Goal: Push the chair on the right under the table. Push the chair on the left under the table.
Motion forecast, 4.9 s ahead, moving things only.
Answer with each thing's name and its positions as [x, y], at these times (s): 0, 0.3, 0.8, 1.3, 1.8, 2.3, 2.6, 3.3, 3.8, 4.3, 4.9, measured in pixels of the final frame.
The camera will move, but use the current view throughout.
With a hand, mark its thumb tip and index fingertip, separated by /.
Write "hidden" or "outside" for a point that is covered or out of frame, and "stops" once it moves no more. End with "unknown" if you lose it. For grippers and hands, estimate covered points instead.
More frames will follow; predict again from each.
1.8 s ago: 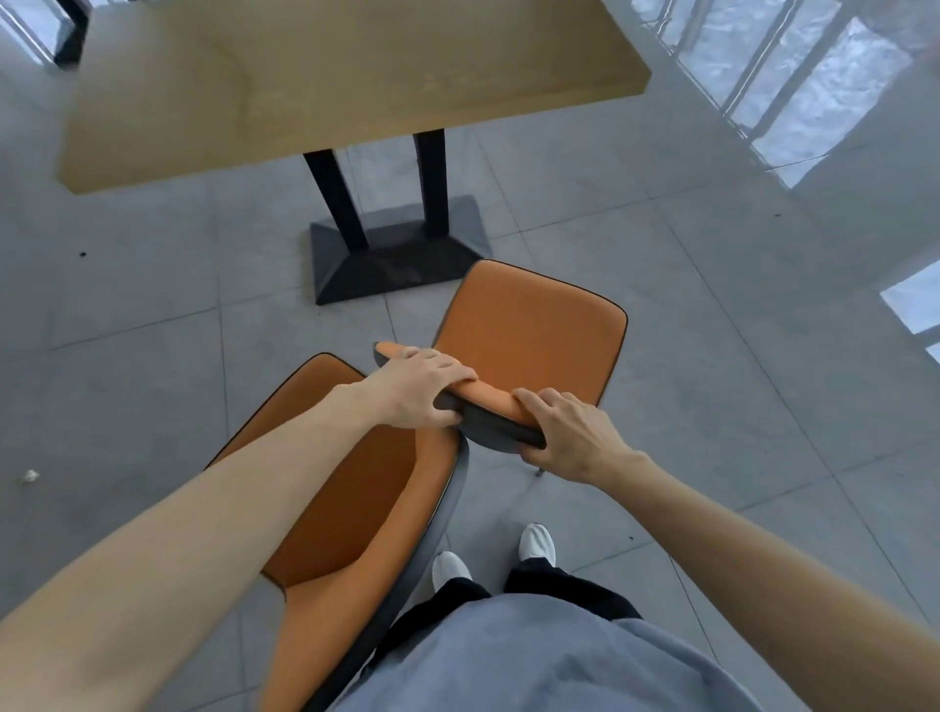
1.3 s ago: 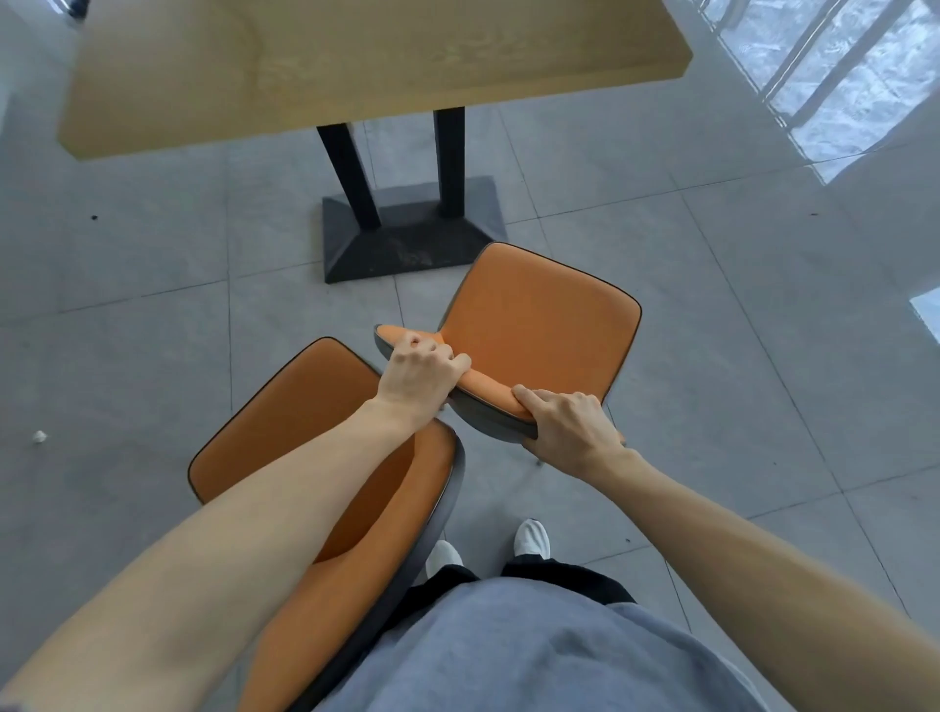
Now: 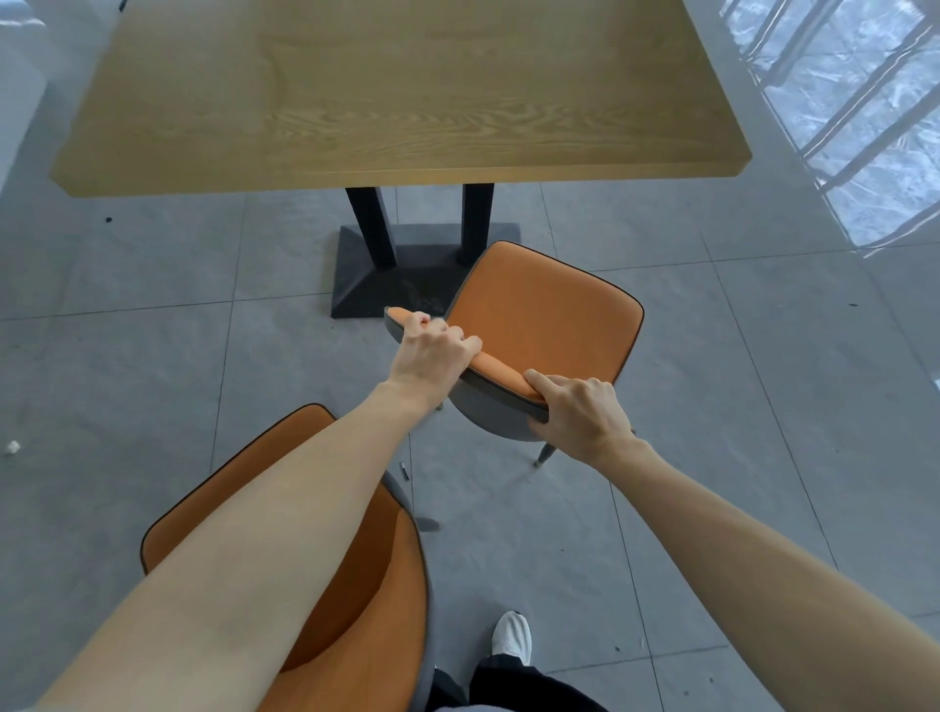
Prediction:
orange chair with grey back: [331, 587] [331, 587] [331, 587] [331, 587] [331, 587] [288, 609] [283, 589] [285, 455] [271, 389] [264, 353] [249, 340]
left hand: [448, 362]/[460, 351] [449, 359]/[461, 349] [466, 375]/[474, 349] [434, 515]/[415, 492] outside outside outside [247, 610]/[225, 567] [234, 519]/[214, 463] [232, 466]/[214, 413] [231, 432]/[219, 389]
right hand: [529, 410]/[528, 379] [538, 399]/[535, 369] [547, 413]/[551, 378] [473, 543]/[482, 510] outside outside outside [340, 544]/[337, 521] [319, 454]/[319, 427] [312, 405]/[313, 380] [309, 384]/[310, 357]

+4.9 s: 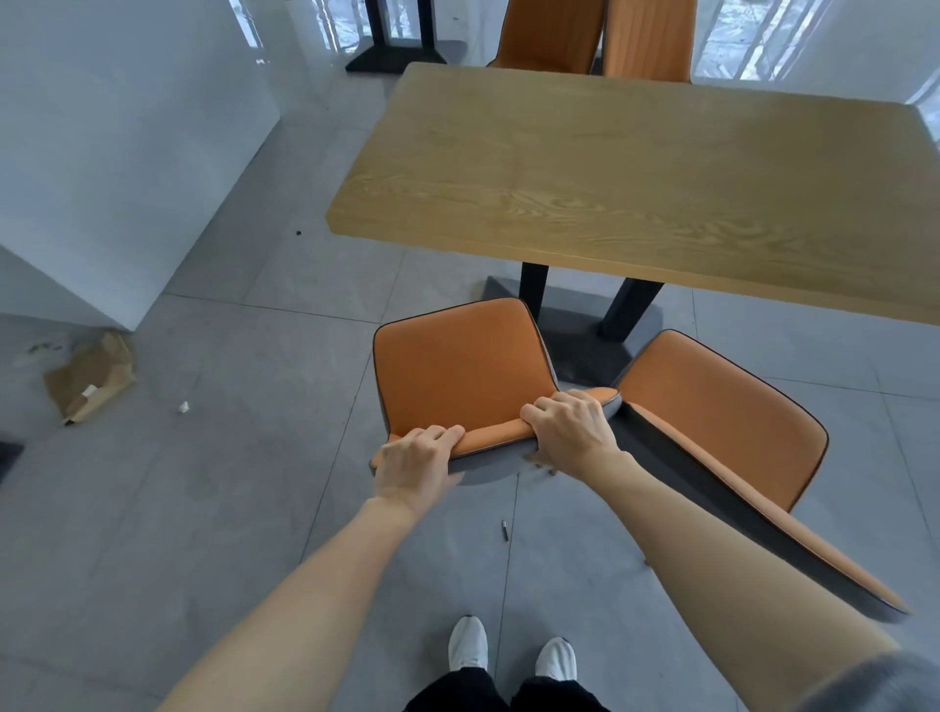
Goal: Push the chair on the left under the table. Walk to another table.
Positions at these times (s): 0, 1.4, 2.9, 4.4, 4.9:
orange chair with grey back: [470, 396] [532, 341] stops
left hand: [456, 486]/[454, 443] outside outside outside outside
right hand: [534, 460]/[544, 435] outside outside outside outside

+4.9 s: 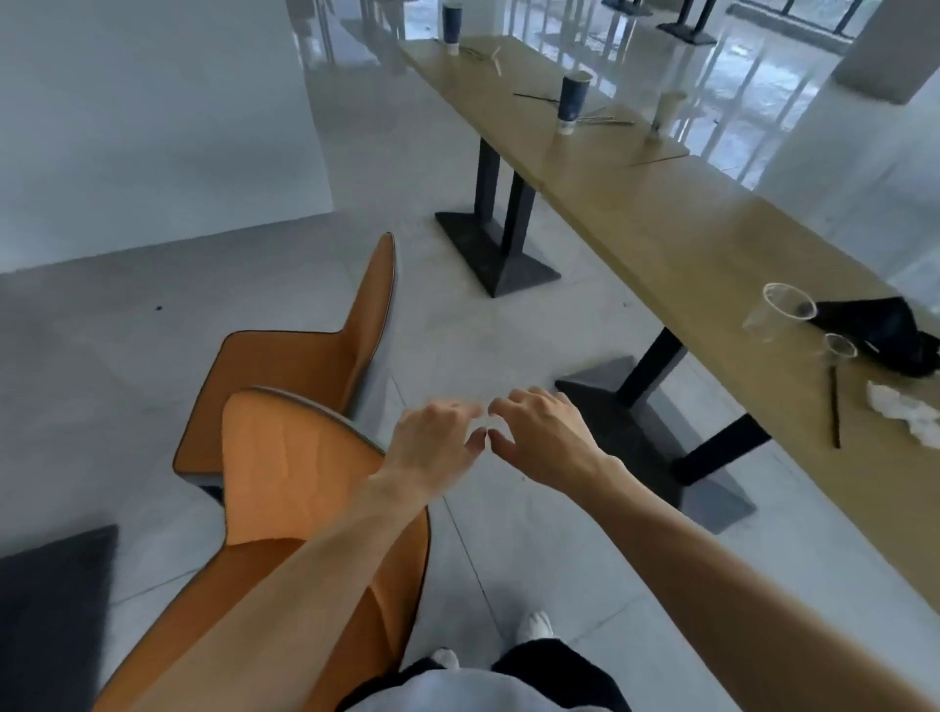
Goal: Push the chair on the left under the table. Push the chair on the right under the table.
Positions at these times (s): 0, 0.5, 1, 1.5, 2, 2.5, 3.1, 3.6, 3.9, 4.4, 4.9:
orange chair with grey back: [301, 543] [301, 543] [301, 543] [288, 584] [290, 588] [218, 640] outside outside outside outside outside
left hand: [490, 427]/[485, 404] [377, 336]/[368, 341] [313, 397]/[292, 405] [347, 419]/[319, 455] [376, 458]/[354, 470] [320, 517]/[289, 531] [191, 637]/[152, 650] [155, 677]/[122, 683] [125, 665]/[104, 686] [155, 478]/[155, 496] [321, 299]/[296, 305]
right hand: [489, 426]/[490, 408] [390, 341]/[383, 343] [319, 394]/[303, 395] [349, 430]/[313, 456] [329, 431]/[304, 434] [270, 489]/[247, 472] [121, 592]/[121, 560] [107, 620]/[93, 592] [116, 601]/[69, 612] [158, 442]/[156, 441] [328, 297]/[313, 300]

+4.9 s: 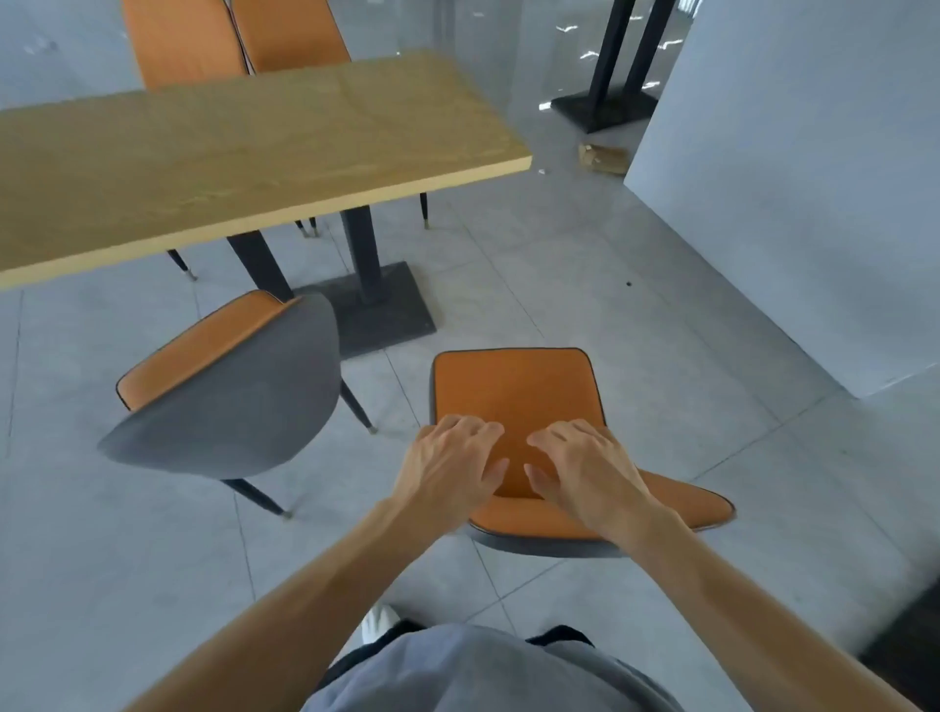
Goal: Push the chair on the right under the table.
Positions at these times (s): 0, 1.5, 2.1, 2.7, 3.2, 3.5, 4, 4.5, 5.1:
orange chair with grey back: [536, 448] [474, 369] [438, 312] [453, 281] [467, 260] [457, 277] [444, 281] [442, 288] [441, 300]
left hand: [508, 452]/[502, 422] [450, 430]/[450, 401] [398, 364]/[398, 334] [431, 343]/[426, 314] [444, 336]/[427, 278] [428, 328]/[415, 311] [437, 315]/[427, 306] [452, 300]/[441, 291] [436, 270]/[438, 272]
right hand: [524, 459]/[526, 438] [540, 418]/[536, 400] [480, 351]/[483, 335] [514, 330]/[505, 307] [511, 334]/[493, 279] [519, 327]/[512, 305] [517, 290]/[516, 278] [523, 282]/[523, 267] [483, 261]/[479, 253]

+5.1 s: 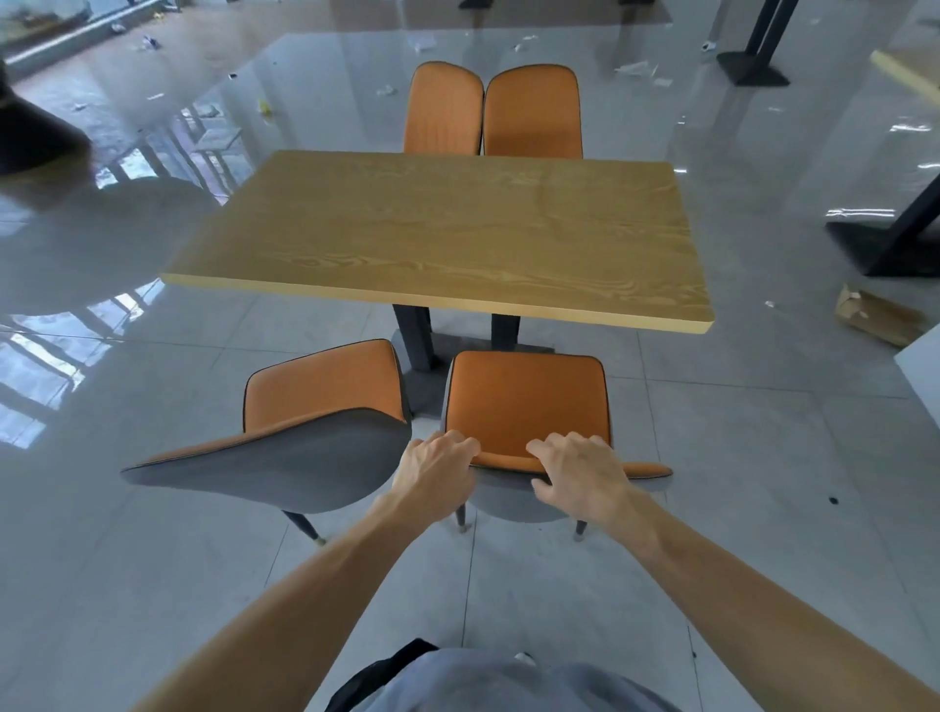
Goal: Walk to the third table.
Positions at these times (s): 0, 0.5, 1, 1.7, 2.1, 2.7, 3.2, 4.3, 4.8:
orange chair with grey back: [308, 433] [308, 433] [298, 425] [306, 423] [318, 409] [301, 410] [289, 410] stops
left hand: [463, 458]/[470, 457] [350, 451]/[354, 427] [227, 476]/[228, 420] [207, 475]/[206, 458] [200, 452]/[204, 438] [210, 451]/[210, 437] [186, 427]/[190, 424] outside [22, 192]/[28, 193]
right hand: [527, 471]/[533, 455] [387, 458]/[382, 421] [292, 465]/[286, 403] [298, 465]/[299, 459] [291, 447]/[292, 444] [289, 452]/[294, 444] [208, 423]/[228, 414] outside [43, 192]/[59, 192]

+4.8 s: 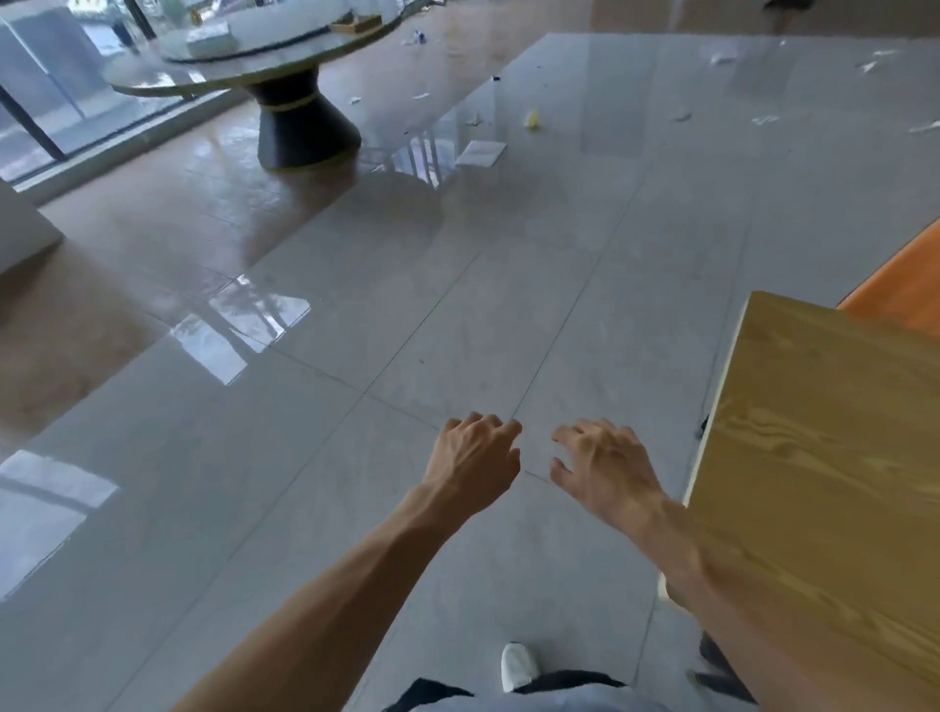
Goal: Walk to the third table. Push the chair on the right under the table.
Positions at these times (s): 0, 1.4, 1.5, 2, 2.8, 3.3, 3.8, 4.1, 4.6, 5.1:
orange chair with grey back: [903, 291] [903, 291] [903, 291] [903, 291] [903, 291] [934, 342] [919, 346] [893, 351] [888, 366] [903, 352]
left hand: [518, 445]/[512, 430] [794, 105]/[797, 107] [818, 99]/[823, 101] outside outside outside outside outside outside outside
right hand: [550, 450]/[556, 434] [803, 116]/[811, 120] [826, 113]/[835, 116] outside outside outside outside outside outside outside

